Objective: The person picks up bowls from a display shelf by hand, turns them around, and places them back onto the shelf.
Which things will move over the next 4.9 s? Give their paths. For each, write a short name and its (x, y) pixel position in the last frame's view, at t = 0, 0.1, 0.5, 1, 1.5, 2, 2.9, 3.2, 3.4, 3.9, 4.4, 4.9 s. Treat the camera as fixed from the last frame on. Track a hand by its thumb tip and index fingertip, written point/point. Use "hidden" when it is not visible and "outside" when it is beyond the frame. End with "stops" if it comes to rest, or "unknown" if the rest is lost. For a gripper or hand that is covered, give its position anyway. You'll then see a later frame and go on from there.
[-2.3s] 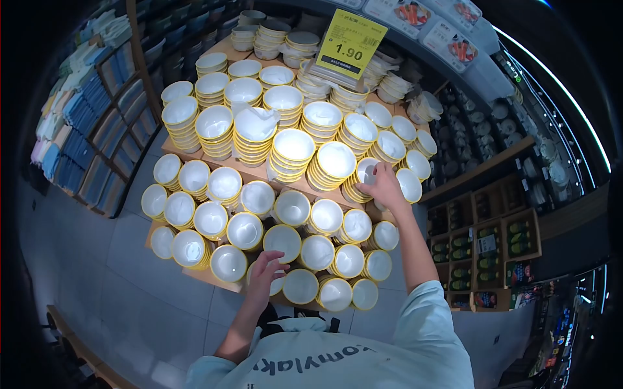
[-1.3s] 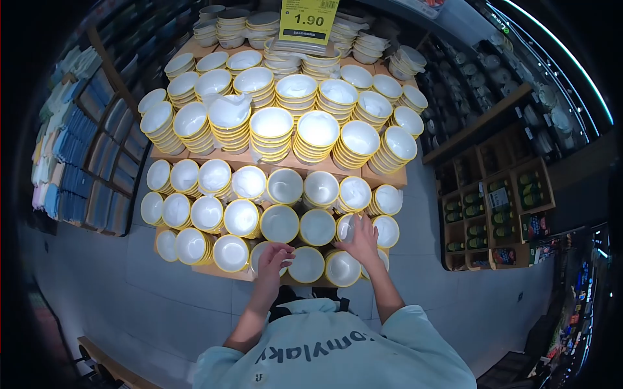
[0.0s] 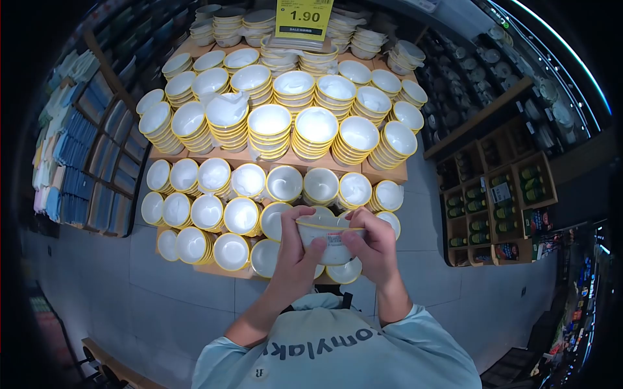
white bowl with yellow rim: (329, 239) (330, 240) (333, 241) (328, 239) (331, 253) (317, 249) (279, 180) (279, 179) (280, 179) stops
white bowl with yellow rim: (276, 221) (276, 221) (276, 221) (276, 221) (276, 221) (276, 221) (276, 221) (276, 221) (276, 221) (276, 221) (278, 217) (274, 239)
left hand: (326, 239)/(308, 210) (320, 235)/(311, 211) (323, 233)/(318, 208) (320, 247)/(312, 225) (320, 264)/(320, 236) (309, 260)/(308, 231) (246, 249)/(245, 240) (236, 252)/(236, 244) (236, 252)/(235, 244) (234, 255)/(235, 247) (245, 256)/(245, 251) (257, 252)/(236, 219)
right hand: (338, 238)/(351, 238) (341, 237)/(352, 237) (352, 235)/(359, 242) (318, 272)/(323, 252) (324, 282)/(338, 230) (315, 278)/(321, 229) (270, 199)/(283, 176) (270, 197)/(283, 177) (270, 197)/(283, 178) (268, 217)/(276, 199) (263, 234)/(268, 232) (278, 244)/(285, 248)

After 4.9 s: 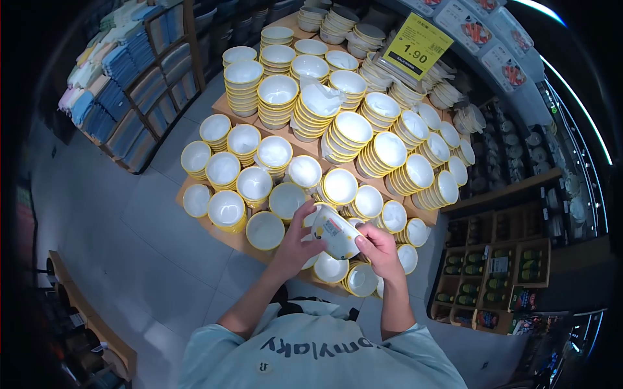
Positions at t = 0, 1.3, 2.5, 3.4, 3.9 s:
white bowl with yellow rim: (336, 233) (356, 280) (256, 196) (277, 195) (255, 179)
left hand: (324, 239)/(307, 203) (368, 306)/(347, 256) (233, 199)/(251, 171) (248, 209)/(245, 187) (210, 198)/(209, 187)
right hand: (353, 238)/(354, 243) (367, 308)/(379, 304) (230, 209)/(260, 162) (257, 210)/(281, 169) (239, 192)/(254, 159)

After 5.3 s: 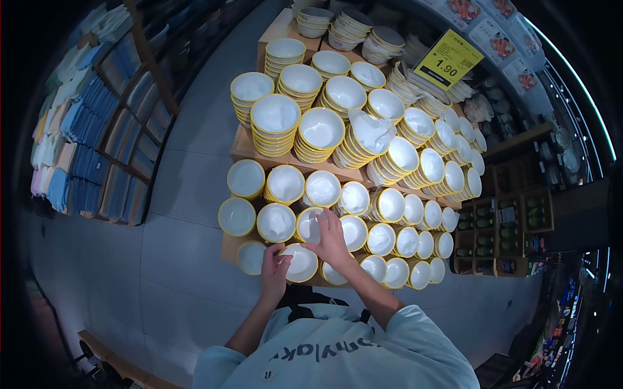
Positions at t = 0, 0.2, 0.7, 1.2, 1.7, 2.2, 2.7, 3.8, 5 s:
white bowl with yellow rim: (402, 154) (402, 154) (402, 154) (402, 154) (402, 154) (407, 150) (418, 240) (451, 261) (448, 259)
left hand: (287, 259)/(282, 245) (288, 257)/(282, 244) (313, 258)/(313, 249) (377, 278)/(378, 274) (332, 279)/(334, 275) (304, 266)/(306, 263) (418, 269)/(403, 211) (438, 234)/(467, 240) (456, 253)/(446, 230)
right hand: (306, 246)/(318, 215) (307, 243)/(321, 216) (355, 251)/(360, 243) (409, 243)/(415, 234) (396, 169)/(400, 167) (401, 166)/(401, 166) (448, 249)/(444, 237) (465, 278)/(471, 267) (468, 266)/(466, 258)

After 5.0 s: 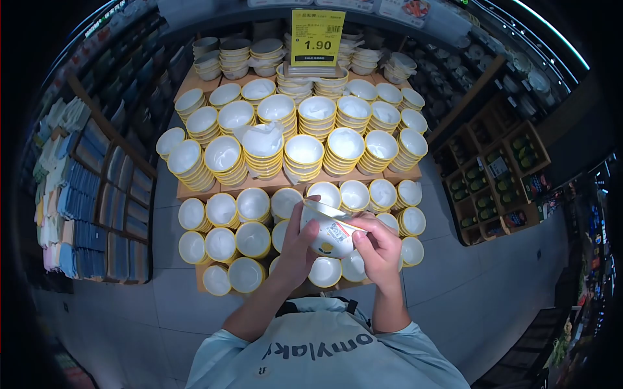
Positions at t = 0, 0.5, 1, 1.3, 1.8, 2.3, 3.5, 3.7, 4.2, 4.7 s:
white bowl with yellow rim: (330, 231) (334, 236) (321, 227) (340, 247) (423, 238) (425, 211) (386, 104) stops
left hand: (313, 221)/(318, 200) (319, 230)/(319, 205) (315, 249)/(301, 215) (329, 265)/(324, 229) (420, 251)/(404, 222) (418, 236)/(393, 216) (352, 245)/(341, 233) (350, 245)/(338, 234) (345, 247)/(334, 236) (355, 250)/(344, 238)
right hand: (354, 233)/(347, 224) (345, 244)/(352, 240) (315, 263)/(321, 251) (333, 287)/(352, 229) (422, 268)/(428, 217) (426, 237)/(423, 195) (384, 117)/(390, 97) stops

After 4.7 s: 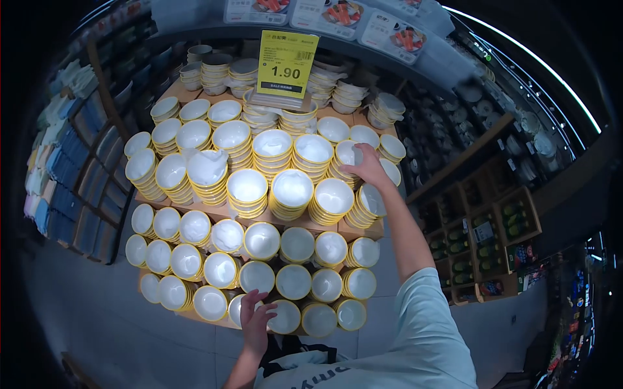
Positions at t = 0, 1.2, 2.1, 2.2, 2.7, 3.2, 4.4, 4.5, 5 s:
white bowl with yellow rim: (361, 283) (359, 283) (357, 304) (360, 306) (371, 301) (355, 293) (342, 314) (345, 313) (362, 283)
left hand: (263, 306)/(258, 290) (327, 325)/(330, 320) (362, 320)/(349, 288) (371, 319)/(359, 281) (366, 302)/(364, 277) (366, 308)/(352, 279) (339, 319)/(335, 294) (341, 317)/(337, 293) (319, 309)/(318, 302)
right hand: (342, 167)/(358, 144) (355, 298)/(375, 278) (367, 333)/(364, 301) (372, 329)/(371, 298) (398, 312)/(396, 311) (372, 314)/(377, 313) unknown

